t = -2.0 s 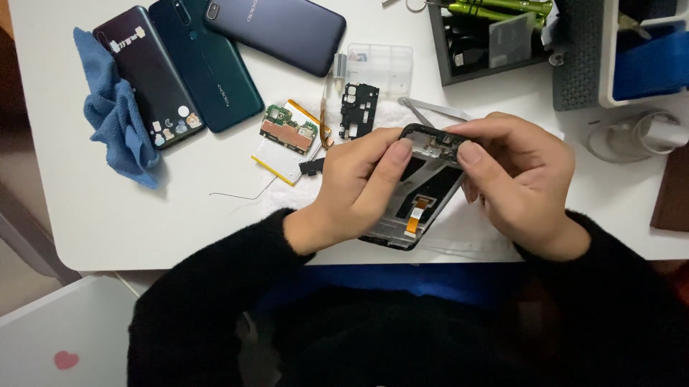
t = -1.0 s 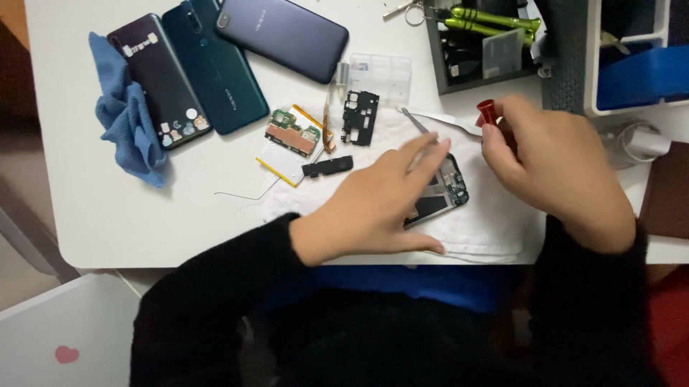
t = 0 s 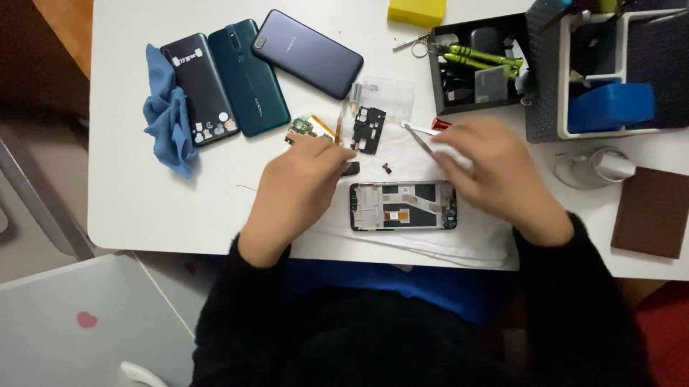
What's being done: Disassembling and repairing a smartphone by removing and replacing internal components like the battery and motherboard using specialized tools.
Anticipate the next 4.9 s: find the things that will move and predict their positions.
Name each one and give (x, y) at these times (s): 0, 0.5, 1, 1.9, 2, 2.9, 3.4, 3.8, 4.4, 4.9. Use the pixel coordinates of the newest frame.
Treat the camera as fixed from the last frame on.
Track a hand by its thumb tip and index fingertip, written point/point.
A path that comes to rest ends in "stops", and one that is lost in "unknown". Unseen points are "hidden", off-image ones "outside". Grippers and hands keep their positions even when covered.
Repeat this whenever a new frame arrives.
opened phone chassis: (403, 205) (401, 209) (403, 191) stops
green motherboard with copper shield: (305, 131) (305, 131) (305, 131) (307, 146) (303, 146) (365, 194) stops
left hand: (341, 168)/(350, 162) (372, 236)/(375, 186) (376, 222)/(369, 169) (306, 149)/(307, 143) (302, 150)/(302, 147) (369, 196)/(363, 169) (368, 197)/(359, 173) (372, 201)/(363, 178) (383, 224)/(370, 174) (364, 217)/(367, 176)
right hand: (438, 157)/(429, 145) (397, 178)/(390, 172) (426, 146)/(418, 152) (417, 152)/(407, 145) (414, 154)/(408, 147) (413, 161)/(408, 152) (411, 162)/(408, 152) stops

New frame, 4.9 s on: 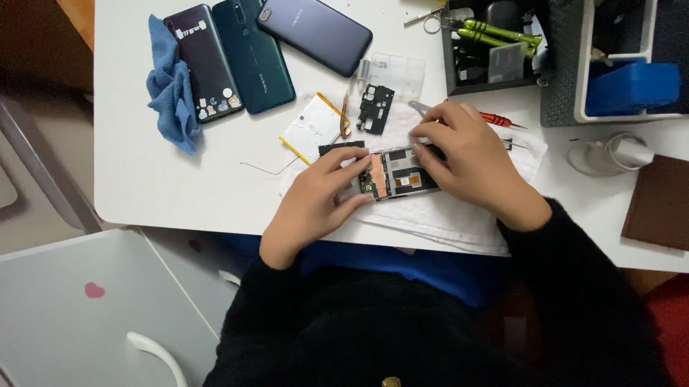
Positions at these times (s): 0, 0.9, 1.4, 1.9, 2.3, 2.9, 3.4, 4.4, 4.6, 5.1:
tiny black and orange flex connector: hidden hidden hidden (418, 131) (418, 131) (418, 131) (420, 132) hidden hidden (380, 178)
left hand: (369, 197)/(374, 155) (382, 196)/(378, 165) (380, 197)/(377, 166) (381, 195)/(376, 165) (380, 196)/(376, 164) (379, 194)/(376, 161) (331, 158)/(332, 147) (341, 163)/(340, 142) (390, 184)/(389, 161) (381, 183)/(382, 176)
right hand: (417, 148)/(414, 135) (391, 179)/(413, 170) (391, 182)/(391, 181) (403, 187)/(395, 185) (393, 199)/(390, 192) (396, 195)/(389, 190) (435, 137)/(421, 124) (416, 128)/(419, 141) (396, 156)/(402, 166) (389, 175)/(382, 172)

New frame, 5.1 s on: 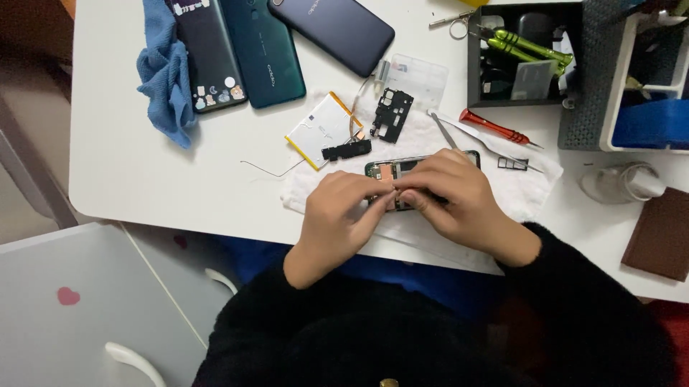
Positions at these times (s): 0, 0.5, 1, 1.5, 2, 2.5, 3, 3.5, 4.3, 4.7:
tiny black and orange flex connector: (394, 191) (375, 186) (374, 182) (378, 185) (382, 188) hidden hidden hidden (371, 185) (378, 187)
left hand: (392, 195)/(395, 189) (369, 187)/(371, 185) (361, 185)/(365, 184) (367, 201)/(369, 201) (370, 189)/(377, 187) (372, 188)/(370, 188) (382, 190)/(379, 189) (375, 190)/(379, 184) (357, 185)/(362, 183) (364, 191)/(370, 190)
right hand: (402, 187)/(393, 184) (407, 184)/(398, 166) (406, 187)/(399, 173) (409, 185)/(402, 173) stops

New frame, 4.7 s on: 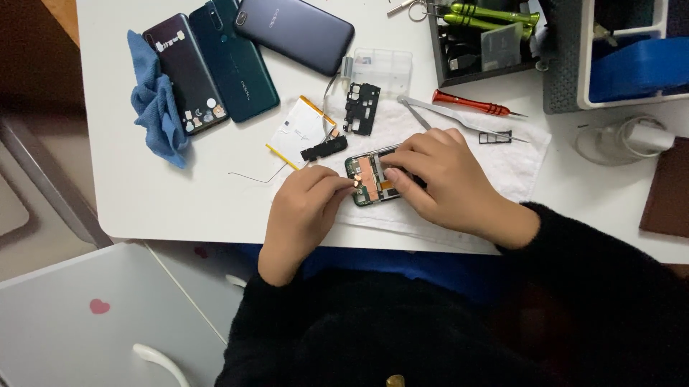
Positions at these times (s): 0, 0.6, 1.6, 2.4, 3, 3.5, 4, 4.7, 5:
left hand: (347, 186)/(351, 184) (343, 185)/(356, 176) (344, 185)/(346, 181) (348, 195)/(349, 192) (348, 192)/(349, 188) (336, 175)/(344, 163) (348, 186)/(345, 165) (311, 164)/(310, 140) (315, 143)/(334, 135)
right hand: (390, 171)/(384, 165) (386, 181)/(370, 170) (380, 190)/(361, 175) (379, 192)/(366, 188) (375, 195)/(363, 185) (382, 189)/(362, 177) (365, 187)/(364, 181) (397, 163)/(383, 151) (395, 166)/(381, 155)

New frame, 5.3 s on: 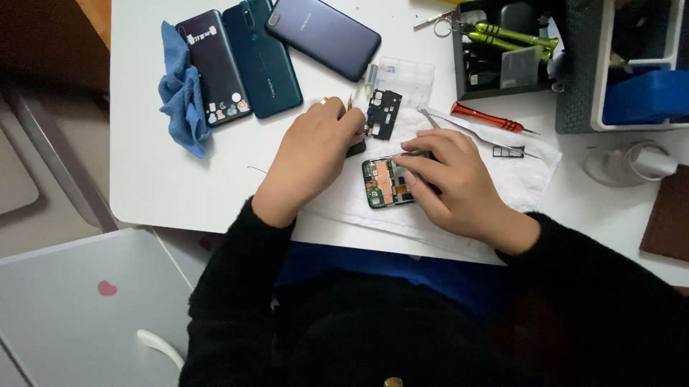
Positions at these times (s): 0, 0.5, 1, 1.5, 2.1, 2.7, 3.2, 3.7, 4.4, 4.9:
small camera module: (351, 133) (351, 133) (350, 140) (362, 166) (377, 198) hidden hidden hidden (377, 205) (377, 210)
left hand: (344, 137)/(352, 135) (318, 127)/(332, 120) (343, 140)/(340, 137) (380, 190)/(376, 192) (372, 202)/(376, 193) (374, 207)/(378, 202) (372, 204)/(379, 202) (374, 206)/(375, 198) (369, 211)/(375, 205) (369, 218)/(373, 210)
right hand: (408, 170)/(397, 161) (407, 173)/(396, 164) (406, 173)/(394, 165) (407, 174)/(395, 166) (405, 175)/(396, 169) (399, 187)/(395, 184) stops

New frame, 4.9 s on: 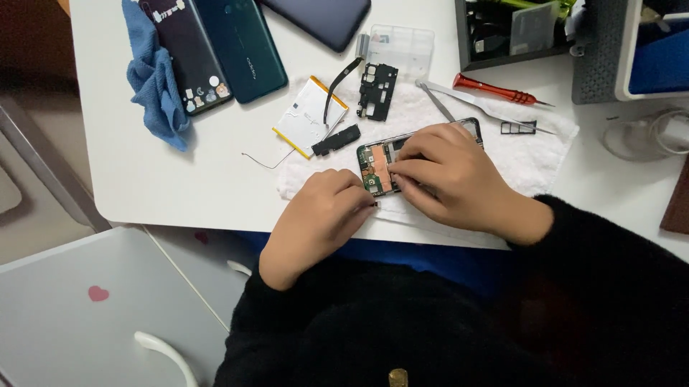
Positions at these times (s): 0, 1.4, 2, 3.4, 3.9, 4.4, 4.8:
small camera module: (376, 201) (373, 189) (372, 187) hidden hidden hidden hidden
left hand: (368, 209)/(372, 201) (370, 194)/(370, 184) (362, 190)/(360, 197) (361, 177)/(347, 183) (359, 177)/(346, 183) (355, 175)/(340, 173) (339, 134)/(316, 112)
right hand: (398, 175)/(393, 171) (390, 195)/(383, 191) (382, 199)/(386, 188) (412, 288)/(396, 274) (373, 269)/(356, 247) unknown

